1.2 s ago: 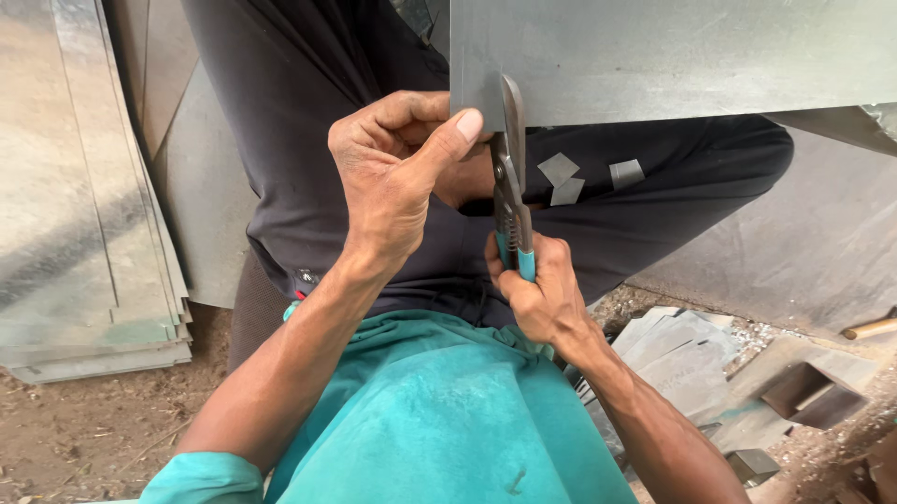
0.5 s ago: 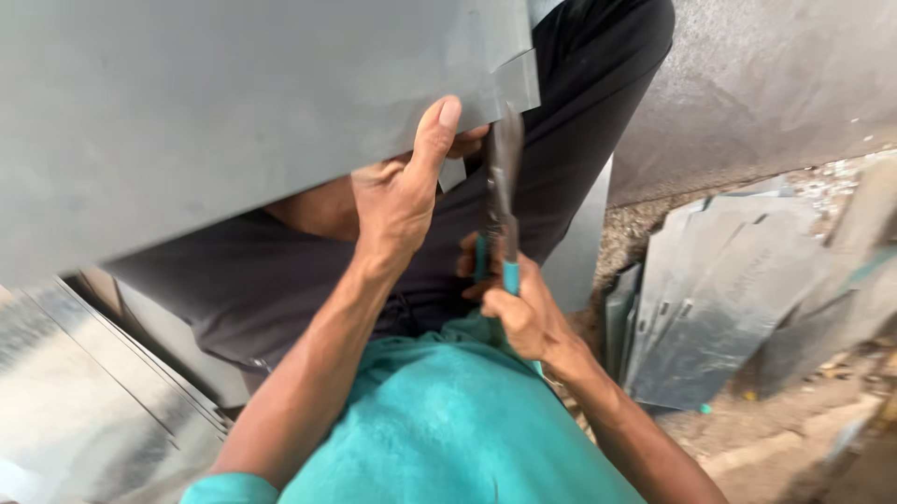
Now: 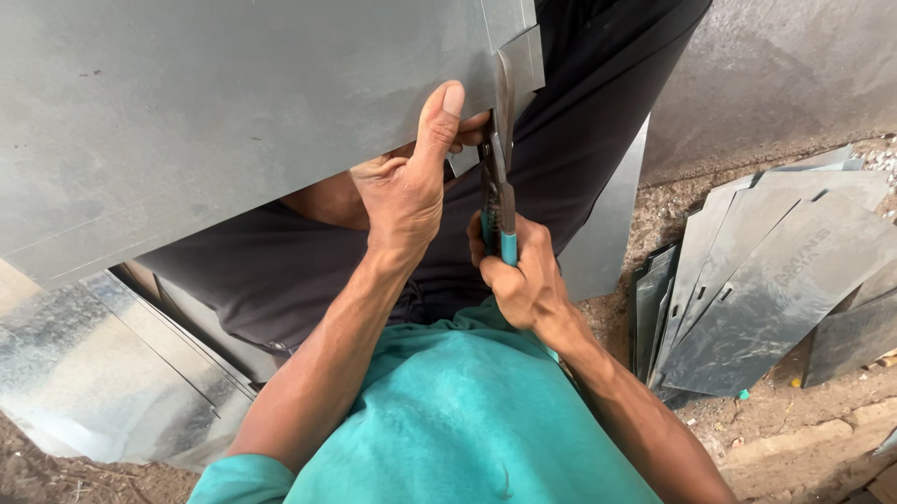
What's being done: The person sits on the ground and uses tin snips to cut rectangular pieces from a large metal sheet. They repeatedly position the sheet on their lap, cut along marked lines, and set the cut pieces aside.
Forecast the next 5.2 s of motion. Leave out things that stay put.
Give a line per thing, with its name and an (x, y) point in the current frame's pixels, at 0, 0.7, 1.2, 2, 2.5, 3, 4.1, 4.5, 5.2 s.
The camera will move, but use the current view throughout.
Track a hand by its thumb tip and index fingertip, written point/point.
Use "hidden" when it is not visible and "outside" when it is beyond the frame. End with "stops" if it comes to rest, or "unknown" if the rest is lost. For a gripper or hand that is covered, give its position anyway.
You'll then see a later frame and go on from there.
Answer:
tin snips with teal handles: (500, 175) (506, 172) (391, 202) (402, 184) (519, 163) (514, 145) (483, 173) (504, 160) (443, 157)
large slotted metal sheet: (238, 98) (204, 88) outside outside (252, 81) (234, 81) (839, 131) (749, 257) (749, 257)
left hand: (453, 104)/(455, 83) (28, 201)/(52, 146) (242, 183)/(235, 163) (115, 22)/(168, 98) (476, 65)/(469, 41) (463, 81)/(459, 61) (740, 337)/(719, 243) (482, 71)/outside (127, 136)/(167, 134)
right hand: (490, 264)/(478, 244) (526, 252)/(523, 245) (433, 300)/(403, 250) (444, 258)/(449, 254) (507, 263)/(485, 215) (497, 235)/(496, 230) (507, 238)/(503, 231) (509, 238)/(497, 234) (469, 238)/(458, 232)

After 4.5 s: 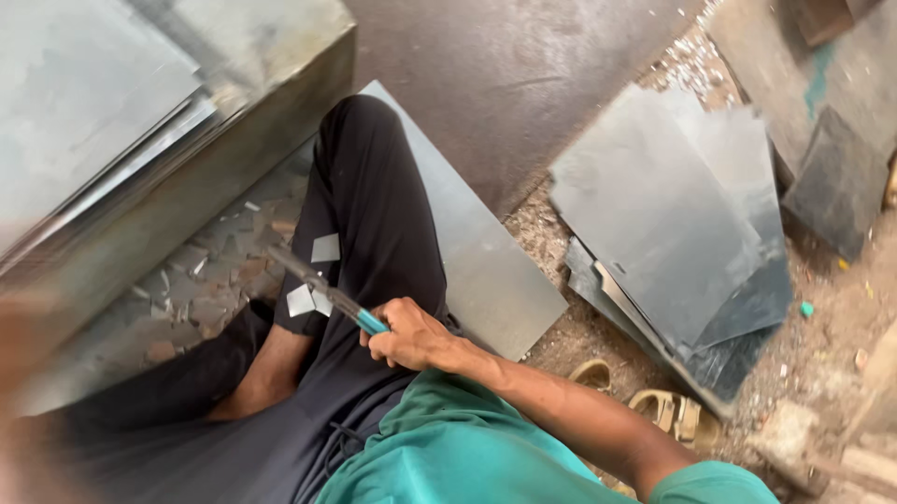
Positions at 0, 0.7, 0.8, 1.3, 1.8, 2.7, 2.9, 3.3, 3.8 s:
tin snips with teal handles: (331, 293) (273, 325) (260, 356) (218, 378) (239, 369) (335, 287) (333, 288) (346, 300) (290, 381)
large slotted metal sheet: (77, 98) outside outside outside (27, 307) (65, 379) (18, 401) (44, 436) (97, 318)
left hand: (175, 278)/(133, 250) outside (46, 450)/(65, 428) (62, 463)/(65, 448) outside/(25, 418) (226, 281)/(237, 265) (168, 296)/(187, 288) (173, 389)/(182, 383) (149, 449)/(148, 437)
right hand: (375, 344)/(371, 346) (328, 368)/(326, 369) (335, 398)/(308, 381) (278, 424)/(263, 408) (302, 389)/(299, 383) (371, 346)/(369, 344) (379, 323)/(381, 311) (392, 329)/(388, 322) (348, 429)/(324, 402)

